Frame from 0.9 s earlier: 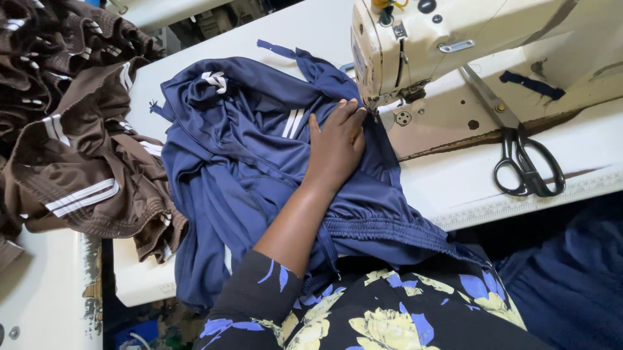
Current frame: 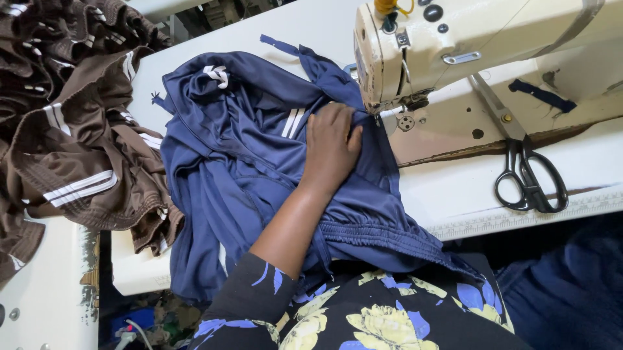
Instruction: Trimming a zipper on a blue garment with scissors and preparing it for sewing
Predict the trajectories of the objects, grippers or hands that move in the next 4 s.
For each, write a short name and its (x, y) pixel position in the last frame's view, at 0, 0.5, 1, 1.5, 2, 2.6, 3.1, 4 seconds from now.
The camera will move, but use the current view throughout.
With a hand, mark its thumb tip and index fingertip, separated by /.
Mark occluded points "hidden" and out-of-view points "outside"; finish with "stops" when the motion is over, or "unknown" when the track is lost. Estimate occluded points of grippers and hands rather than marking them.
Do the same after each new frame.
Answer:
navy blue garment: (271, 170) (249, 187) (233, 228) (221, 241) (223, 245) (214, 272) (196, 301) (188, 318)
black-handled scissors: (517, 146) (517, 146) (517, 146) (462, 242) (406, 261) (411, 276) (407, 283) (391, 277)
left hand: (358, 131)/(354, 115) (298, 142)/(289, 145) (295, 217)/(290, 217) (298, 213)/(293, 217) (322, 183)/(311, 199) (293, 229)/(295, 216) (313, 277)/(306, 254) (299, 297)/(311, 301)

